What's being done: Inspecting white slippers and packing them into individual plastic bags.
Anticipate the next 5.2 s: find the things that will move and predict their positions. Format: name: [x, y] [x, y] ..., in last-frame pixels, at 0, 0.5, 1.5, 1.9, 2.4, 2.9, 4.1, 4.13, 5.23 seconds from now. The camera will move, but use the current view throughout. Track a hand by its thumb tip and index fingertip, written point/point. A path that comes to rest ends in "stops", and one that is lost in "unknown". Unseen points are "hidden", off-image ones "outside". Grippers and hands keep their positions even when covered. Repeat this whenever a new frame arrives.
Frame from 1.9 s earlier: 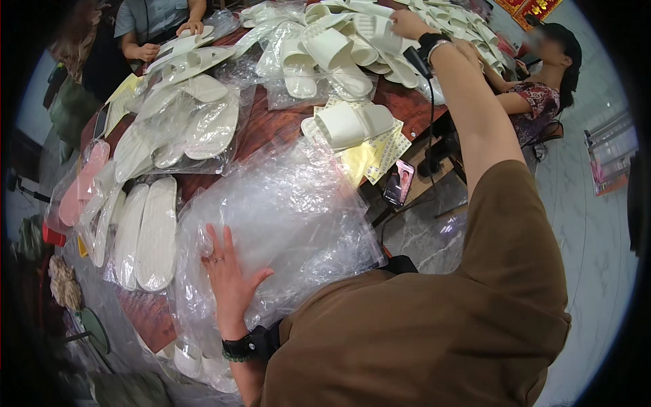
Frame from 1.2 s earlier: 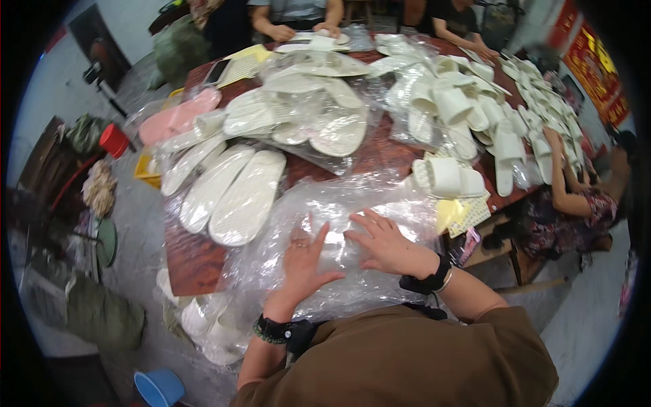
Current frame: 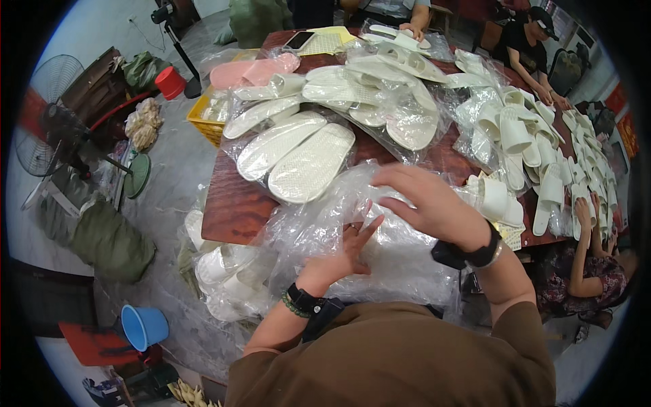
left hand: [368, 274]/[381, 218] [374, 276]/[372, 234] [366, 273]/[375, 218] [353, 271]/[356, 232] [353, 267]/[355, 229] [348, 258]/[356, 214] [360, 233]/[373, 206] [360, 233]/[374, 207] [360, 234]/[379, 205]
right hand: [385, 214]/[376, 186] [311, 199]/[294, 166] [327, 170]/[319, 162] [311, 183]/[308, 174] [307, 183]/[308, 178] [294, 177]/[298, 172] [300, 167]/[303, 158] [300, 168]/[303, 158] [306, 168]/[306, 155]

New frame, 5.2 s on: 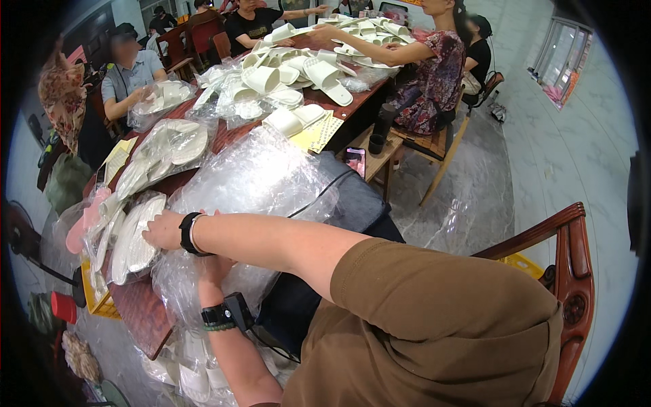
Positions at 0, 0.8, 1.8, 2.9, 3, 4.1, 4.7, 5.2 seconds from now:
pair of white slippers: [135, 238] [135, 238] [135, 238] [137, 240] [137, 242] [101, 164] [202, 122] [235, 209]
clear plastic bag: [135, 238] [135, 238] [135, 238] [137, 240] [137, 242] [97, 166] [200, 117] [237, 212]
left hand: [238, 249]/[217, 213] [229, 246]/[216, 217] [220, 246]/[207, 220] [246, 264]/[215, 234] [246, 269]/[214, 240] [246, 259]/[211, 217] [174, 231]/[186, 216] [200, 235]/[188, 227]
right hand: [157, 243]/[150, 236] [150, 251]/[143, 243] [143, 255]/[142, 247] [152, 265]/[142, 255] [152, 270]/[141, 258] [131, 152]/[115, 145] [208, 76]/[196, 78] [190, 193]/[174, 183]

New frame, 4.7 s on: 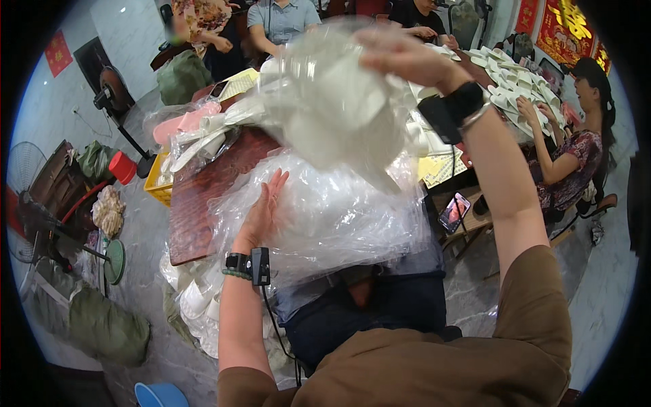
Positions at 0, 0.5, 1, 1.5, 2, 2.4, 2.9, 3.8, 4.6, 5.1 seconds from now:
pair of white slippers: [336, 107] [328, 193] [326, 188] [320, 185] [331, 187] [334, 190] [334, 196] [322, 200] [313, 193] [375, 191]
clear plastic bag: [336, 102] [328, 196] [328, 185] [322, 182] [335, 185] [340, 188] [344, 195] [334, 197] [325, 189] [338, 194]
left hand: [263, 180]/[282, 171] [285, 195]/[278, 179] [286, 189]/[278, 170] [289, 183]/[274, 167] [287, 188]/[268, 165] [287, 191]/[268, 167] [283, 192]/[266, 168] [283, 185]/[274, 174] [263, 177]/[262, 176] [266, 182]/[263, 177]
right hand: [360, 65]/[347, 58] [296, 154]/[285, 137] [370, 199]/[386, 188] [356, 203]/[367, 190] [400, 190]/[410, 184] [404, 176]/[409, 157] [369, 222]/[361, 205] [334, 218]/[317, 186] [310, 191]/[286, 178] [379, 192]/[354, 179]

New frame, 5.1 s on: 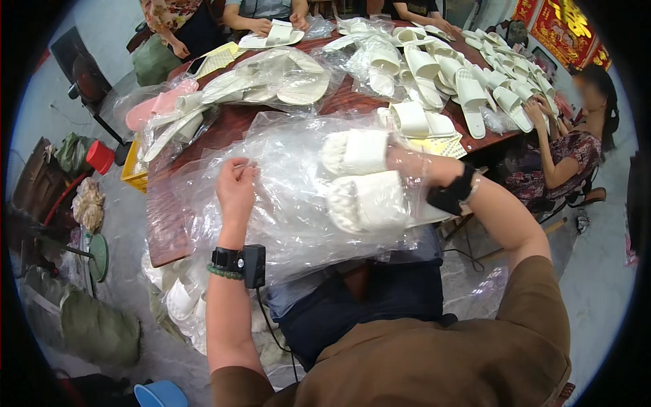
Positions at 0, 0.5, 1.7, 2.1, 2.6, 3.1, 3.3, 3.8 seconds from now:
pair of white slippers: [376, 181] [504, 72] [324, 175] [330, 175] stops
left hand: [249, 169]/[246, 163] [250, 168]/[248, 160] [296, 198]/[279, 158] [301, 198]/[289, 157] [309, 199]/[288, 156] stops
right hand: [379, 181]/[352, 167] [505, 72]/[503, 56] [332, 161]/[327, 149] [373, 213]/[366, 199] [368, 193]/[363, 185] stops

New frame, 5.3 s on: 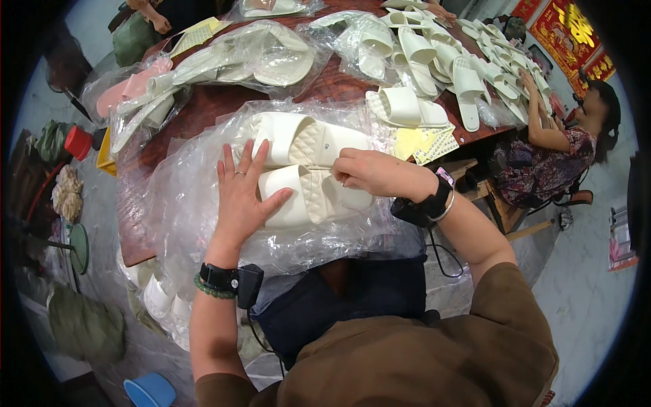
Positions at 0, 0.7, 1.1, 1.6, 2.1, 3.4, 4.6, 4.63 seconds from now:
pair of white slippers: [305, 169] [305, 169] [305, 169] [305, 169] [305, 169] [415, 100] [457, 70] [457, 70]
right hand: [347, 186]/[345, 178] [346, 186]/[343, 183] [361, 186]/[356, 182] [373, 190]/[367, 187] [370, 182]/[368, 163] [419, 97]/[420, 89] [353, 66]/[362, 47] [357, 60]/[362, 45]

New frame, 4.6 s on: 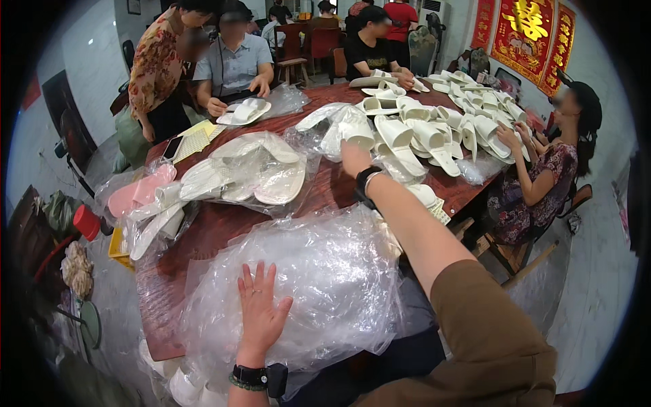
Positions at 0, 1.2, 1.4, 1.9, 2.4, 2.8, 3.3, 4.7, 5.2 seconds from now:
pair of white slippers: [351, 134] [380, 66] [343, 127] [301, 301] [322, 302] [322, 302] [322, 302] [316, 304] [305, 299]
clear plastic bag: [349, 137] [383, 67] [348, 129] [311, 300] [333, 302] [334, 296] [333, 303] [329, 305] [321, 299]
left hand: [289, 299]/[271, 267] [282, 294]/[268, 265] [261, 287]/[250, 260] [253, 286]/[240, 254] [282, 303]/[262, 268] [279, 299]/[257, 265] [281, 308]/[262, 276] [266, 302]/[254, 273] [255, 295]/[250, 269]
right hand: [342, 158]/[345, 141] [396, 58]/[385, 49] [371, 136]/[354, 124] [351, 314]/[318, 307] [418, 361]/[390, 351] [411, 283]/[418, 277] [388, 313]/[390, 311] [314, 311]/[301, 291] [304, 308]/[290, 294]

